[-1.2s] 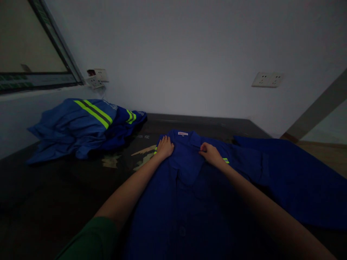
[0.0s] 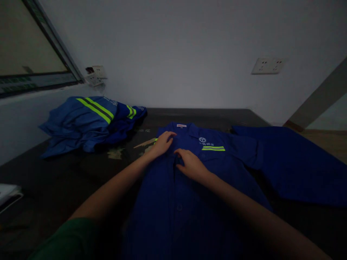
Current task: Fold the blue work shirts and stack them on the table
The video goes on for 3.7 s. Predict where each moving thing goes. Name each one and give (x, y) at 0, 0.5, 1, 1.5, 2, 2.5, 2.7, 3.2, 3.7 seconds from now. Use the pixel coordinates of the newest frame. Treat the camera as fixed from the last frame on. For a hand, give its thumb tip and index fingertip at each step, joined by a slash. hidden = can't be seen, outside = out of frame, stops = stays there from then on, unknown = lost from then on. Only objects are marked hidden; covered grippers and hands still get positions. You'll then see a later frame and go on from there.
dark blue work shirt with reflective stripes: (192, 184) (191, 190) (190, 193) (191, 193) (192, 191) (191, 188) (191, 186) (191, 183) (192, 183)
left hand: (172, 139)/(177, 136) (172, 158)/(175, 157) (175, 156)/(174, 158) (176, 158)/(176, 149) (170, 145)/(167, 137) (170, 137)/(168, 133) (169, 137)/(166, 132) (162, 127)/(165, 127) (167, 129)/(164, 131)
right hand: (179, 164)/(174, 154) (176, 159)/(174, 160) (179, 171)/(177, 168) (176, 166)/(170, 164) (177, 172)/(173, 166) (169, 170)/(167, 164) stops

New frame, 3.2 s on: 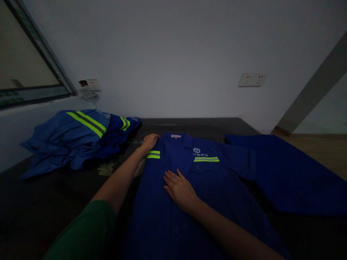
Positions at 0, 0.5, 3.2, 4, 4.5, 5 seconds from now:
dark blue work shirt with reflective stripes: (187, 199) (189, 198) (195, 238) (173, 236) (170, 229) (171, 224)
left hand: (156, 138)/(159, 138) (161, 140)/(159, 143) (192, 148)/(192, 147) (166, 159)/(157, 144) (163, 161)/(162, 153) outside/(216, 238)

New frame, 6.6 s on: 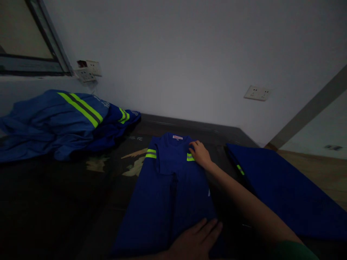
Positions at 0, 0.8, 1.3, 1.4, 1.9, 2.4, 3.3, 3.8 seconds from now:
dark blue work shirt with reflective stripes: (172, 194) (170, 200) (169, 207) (170, 207) (171, 208) (168, 213) (169, 230) (168, 230)
left hand: outside/(229, 229) (157, 169)/(169, 165) (167, 186)/(174, 178) (169, 188)/(174, 181) (171, 192)/(175, 191) (172, 198)/(176, 193) outside outside
right hand: (190, 147)/(189, 145) (183, 175)/(179, 179) (179, 175)/(177, 176) (177, 175)/(175, 176) (176, 175)/(173, 175) (174, 176)/(170, 170) (176, 166)/(171, 156) (172, 181)/(172, 167)

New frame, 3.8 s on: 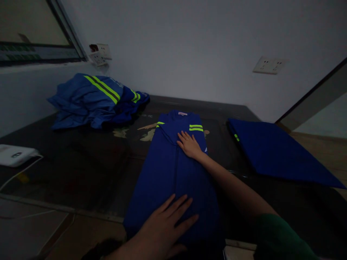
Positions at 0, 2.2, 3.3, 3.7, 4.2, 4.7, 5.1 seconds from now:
dark blue work shirt with reflective stripes: (175, 168) outside (186, 177) (186, 170) (186, 176) (186, 168) (185, 164)
right hand: (177, 142)/(178, 134) outside unknown

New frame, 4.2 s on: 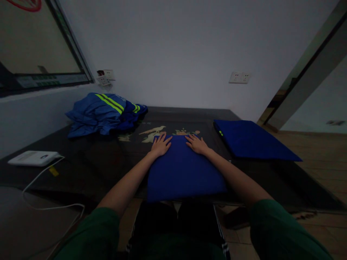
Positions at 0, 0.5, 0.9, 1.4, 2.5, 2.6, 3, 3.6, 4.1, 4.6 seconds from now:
dark blue work shirt with reflective stripes: (182, 166) (181, 161) (180, 157) (180, 155) (179, 155) (180, 156) (179, 155) (179, 155) (179, 155) (179, 159)
left hand: (171, 142)/(171, 137) (169, 140)/(167, 134) (159, 134)/(159, 130) (152, 164)/(152, 156) (176, 162)/(179, 154) (175, 162)/(177, 153) (167, 162)/(168, 151) (183, 181)/(183, 162) (183, 186)/(183, 162) (145, 155)/(149, 151)
right hand: (186, 142)/(186, 136) (187, 140)/(190, 134) (195, 137)/(198, 131) (213, 171)/(210, 164) (183, 164)/(184, 154) (182, 165)/(186, 155) (196, 164)/(201, 153) (189, 173)/(191, 158) (189, 172)/(192, 158) (199, 141)/(200, 138)

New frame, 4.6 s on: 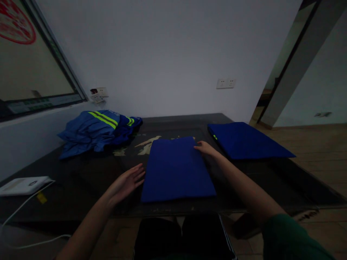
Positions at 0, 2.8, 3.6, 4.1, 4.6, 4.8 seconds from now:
dark blue work shirt with reflective stripes: (176, 168) (242, 137) stops
light blue work shirt with reflective stripes: (89, 131) (92, 128) (93, 127) (144, 157) (166, 178) (168, 179)
left hand: (139, 168)/(143, 163) (104, 142)/(95, 135) (98, 125)/(99, 122) (181, 189)/(185, 184) (153, 211)/(155, 189) (153, 200)/(150, 196)

